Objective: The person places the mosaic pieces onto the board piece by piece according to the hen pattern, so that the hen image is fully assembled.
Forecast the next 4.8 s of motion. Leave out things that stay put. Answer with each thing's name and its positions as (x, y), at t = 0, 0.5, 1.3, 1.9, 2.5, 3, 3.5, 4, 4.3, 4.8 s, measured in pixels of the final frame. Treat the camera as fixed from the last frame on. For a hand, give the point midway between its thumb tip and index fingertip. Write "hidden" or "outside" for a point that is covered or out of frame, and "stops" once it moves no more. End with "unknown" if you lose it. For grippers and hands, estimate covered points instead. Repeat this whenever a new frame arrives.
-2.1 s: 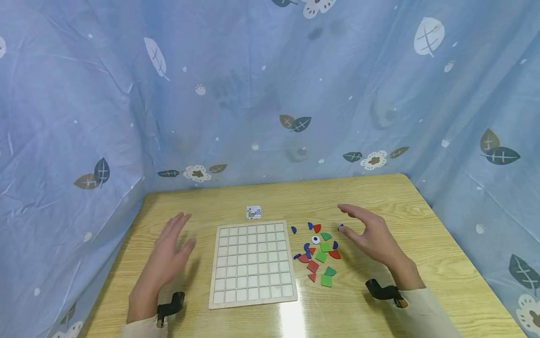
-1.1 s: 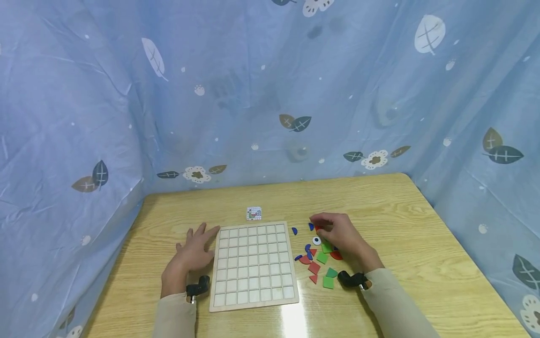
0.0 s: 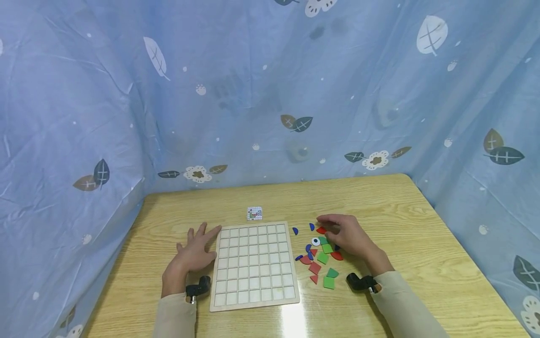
red quarter-circle mosaic piece: (321, 230) (328, 230) (328, 233) (315, 228) (256, 233) (235, 239) stops
right hand: (323, 229) (328, 230) (328, 232) (316, 228) (257, 233) (234, 238) (231, 240) (230, 241) (231, 241) (261, 240)

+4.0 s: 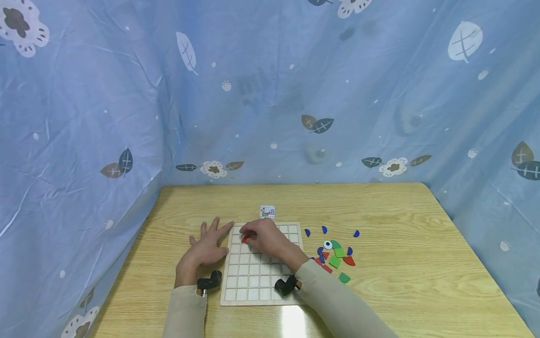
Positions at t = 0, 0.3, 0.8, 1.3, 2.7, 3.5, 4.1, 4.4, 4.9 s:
white eye mosaic piece: (327, 245) (327, 245) (327, 245) hidden (324, 243) (322, 240) (287, 241) (267, 244) (248, 247)
right hand: (243, 238) (244, 238) (275, 239) (326, 240) (323, 244) (321, 241) (288, 241) (268, 243) (247, 247)

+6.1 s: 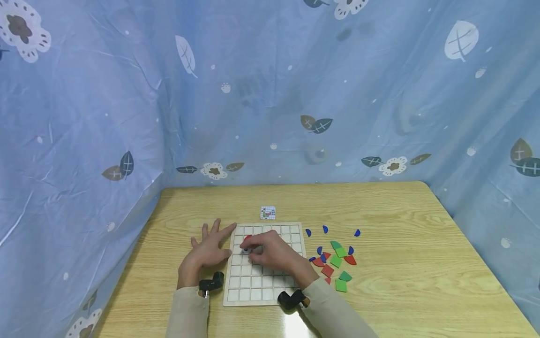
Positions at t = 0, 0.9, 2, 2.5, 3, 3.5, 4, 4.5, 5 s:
red triangle mosaic piece: hidden hidden (327, 282) (327, 282) (326, 283) (325, 283) (325, 281) (304, 269) (266, 252)
right hand: (246, 254) (265, 256) (334, 281) (329, 287) (330, 286) (326, 288) (325, 287) (305, 271) (267, 254)

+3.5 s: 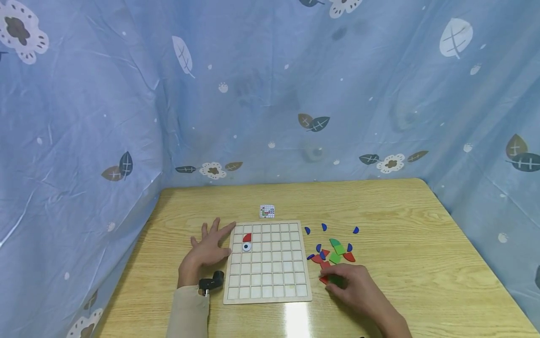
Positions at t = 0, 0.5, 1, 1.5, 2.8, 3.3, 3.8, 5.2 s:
red triangle mosaic piece: (324, 280) (323, 278) (303, 266) (265, 250) (237, 247) stops
right hand: (325, 285) (324, 284) (304, 268) (266, 252) (233, 250) (233, 248) (233, 250) (273, 254)

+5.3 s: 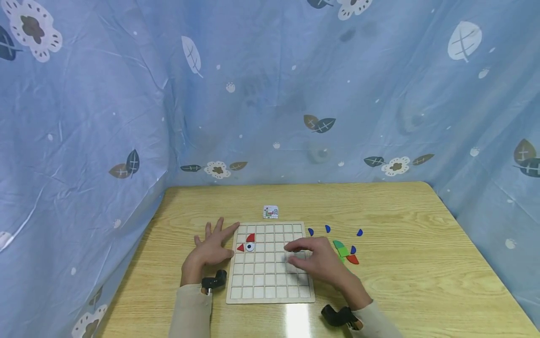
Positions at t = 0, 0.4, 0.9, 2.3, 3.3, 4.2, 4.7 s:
light green square mosaic piece: (343, 252) (343, 252) (343, 252) (339, 244) (338, 247) (319, 248) (280, 255)
right hand: (288, 257) (332, 265) (361, 262) (343, 244) (341, 247) (322, 249) (282, 255)

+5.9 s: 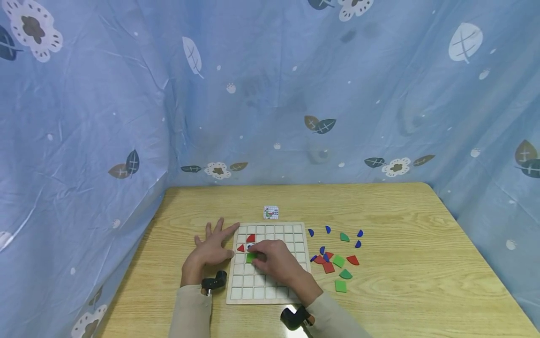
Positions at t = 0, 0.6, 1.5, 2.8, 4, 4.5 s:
light green square mosaic piece: (338, 261) (338, 261) (338, 261) (338, 261) (334, 259) (310, 260)
right hand: (250, 259) (247, 260) (307, 274) (343, 263) (337, 260) (314, 262)

